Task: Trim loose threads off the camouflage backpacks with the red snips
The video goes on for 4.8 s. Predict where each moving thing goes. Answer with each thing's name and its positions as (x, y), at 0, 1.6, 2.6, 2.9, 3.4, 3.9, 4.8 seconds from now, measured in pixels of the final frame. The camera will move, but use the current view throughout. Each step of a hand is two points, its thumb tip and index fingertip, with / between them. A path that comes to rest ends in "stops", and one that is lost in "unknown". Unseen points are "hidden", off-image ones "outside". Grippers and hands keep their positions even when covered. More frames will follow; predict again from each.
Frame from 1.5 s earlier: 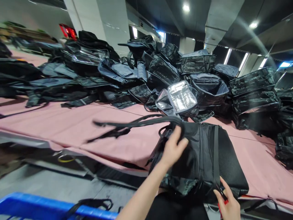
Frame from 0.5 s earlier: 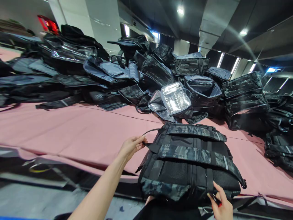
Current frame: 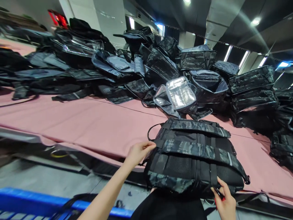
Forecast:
camouflage backpack: (195, 158) (191, 153) (193, 151) (182, 143) (187, 143) (187, 146) (185, 146)
red thread snips: (220, 195) (220, 191) (229, 182) (211, 160) (181, 144) (181, 148) (181, 148)
left hand: (155, 146)/(154, 145) (131, 155)/(130, 157) unknown
right hand: (214, 189)/(218, 179) (215, 187)/(217, 177) (223, 171)/(227, 162) (207, 155)/(205, 147) (178, 144)/(180, 138) (177, 149)/(178, 146) (176, 148)/(177, 143)

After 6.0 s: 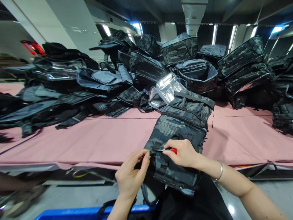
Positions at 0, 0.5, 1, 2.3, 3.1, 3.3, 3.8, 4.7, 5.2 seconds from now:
red thread snips: (168, 150) (199, 138) (198, 139) (190, 140) (190, 141) (190, 141) (181, 144) (209, 140) (207, 141)
left hand: (148, 157)/(148, 154) (164, 146)/(165, 130) (171, 139)/(172, 136) (171, 145)/(174, 139) (173, 141)/(173, 142) (170, 142)/(171, 141) (169, 143)/(170, 142) (182, 138)/(185, 131) (188, 134)/(188, 134)
right hand: (164, 153)/(166, 150) (194, 133)/(196, 130) (191, 136)/(193, 132) (187, 141)/(188, 136) (186, 141)/(188, 137) (186, 142)/(188, 139) (181, 148)/(182, 145) (205, 140)/(206, 136) (203, 140)/(203, 137)

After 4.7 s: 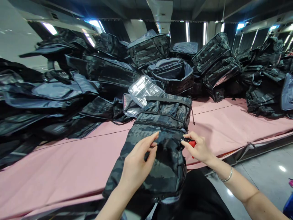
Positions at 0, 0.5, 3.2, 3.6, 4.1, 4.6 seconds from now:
camouflage backpack: (153, 147) (155, 146) (189, 162) (190, 164) (191, 161) (192, 162)
red thread snips: (188, 142) (186, 143) (198, 154) (173, 142) (173, 149) (169, 148)
left hand: (156, 148)/(159, 140) (164, 141)/(165, 141) (146, 176)/(148, 176) (144, 156)/(139, 150) (157, 150)/(156, 152) (148, 155)/(148, 157)
right hand: (184, 142)/(185, 138) (182, 144)/(182, 140) (193, 141)/(190, 140) (164, 135)/(166, 136) (165, 142)/(163, 140) (166, 149)/(166, 146)

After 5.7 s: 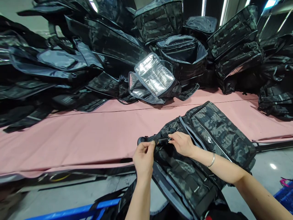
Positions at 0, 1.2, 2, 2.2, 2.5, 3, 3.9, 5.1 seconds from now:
camouflage backpack: (198, 154) (198, 155) (197, 155) (198, 155) (197, 155) (197, 154) (197, 155) (188, 144)
red thread snips: (168, 139) (170, 140) (180, 131) (180, 130) (172, 134) (173, 136) (171, 136) (225, 168)
left hand: (154, 142)/(151, 146) (152, 142)/(151, 145) (150, 138)/(150, 139) (160, 138)/(160, 140) (165, 136)/(163, 139) (164, 137)/(164, 139) (165, 138)/(164, 140) (207, 188)/(202, 193)
right hand: (170, 141)/(168, 138) (168, 141)/(167, 139) (177, 130)/(176, 127) (176, 130)/(176, 128) (173, 136)/(174, 133) (173, 138)/(173, 135) (171, 139)/(172, 136) (219, 157)/(217, 154)

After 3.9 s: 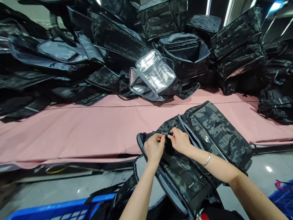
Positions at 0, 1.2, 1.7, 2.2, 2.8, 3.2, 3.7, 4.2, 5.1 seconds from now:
camouflage backpack: (195, 154) (186, 142) (185, 137) (174, 133) stops
red thread snips: (169, 134) (221, 168) (217, 163) (205, 148) (194, 164) (204, 163) (206, 184) (206, 179) (205, 140)
left hand: (163, 136)/(163, 137) (202, 187)/(198, 192) (198, 179)/(198, 178) (176, 165)/(174, 167) (178, 167)/(174, 173) (176, 167)/(172, 168) (175, 179)/(179, 180) (179, 180)/(183, 181) (182, 142)/(181, 133)
right hand: (170, 136)/(171, 134) (217, 157)/(214, 154) (214, 159)/(209, 154) (201, 148)/(200, 141) (194, 168)/(191, 161) (199, 163)/(198, 157) (197, 183)/(192, 178) (199, 184)/(196, 180) (199, 140)/(199, 137)

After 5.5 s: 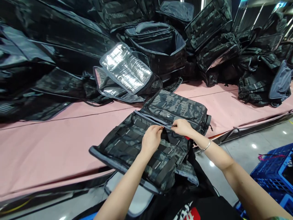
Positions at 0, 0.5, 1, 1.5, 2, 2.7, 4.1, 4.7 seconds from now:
camouflage backpack: (153, 136) (153, 136) (152, 137) (153, 138) (153, 138) (152, 136) (146, 122) (138, 127)
red thread snips: (184, 134) (186, 134) (192, 127) (190, 126) (191, 126) (208, 126) (190, 157) (193, 166)
left hand: (161, 130)/(164, 129) (166, 131)/(166, 132) (164, 134)/(164, 135) (164, 134)/(164, 136) (163, 135)/(164, 137) (176, 169)/(175, 159) unknown
right hand: (173, 128)/(173, 129) (172, 130)/(176, 132) (173, 128)/(175, 126) (172, 131)/(174, 132) (174, 130)/(174, 130) (201, 122)/(202, 119) (184, 157)/(189, 154) (186, 160)/(190, 158)

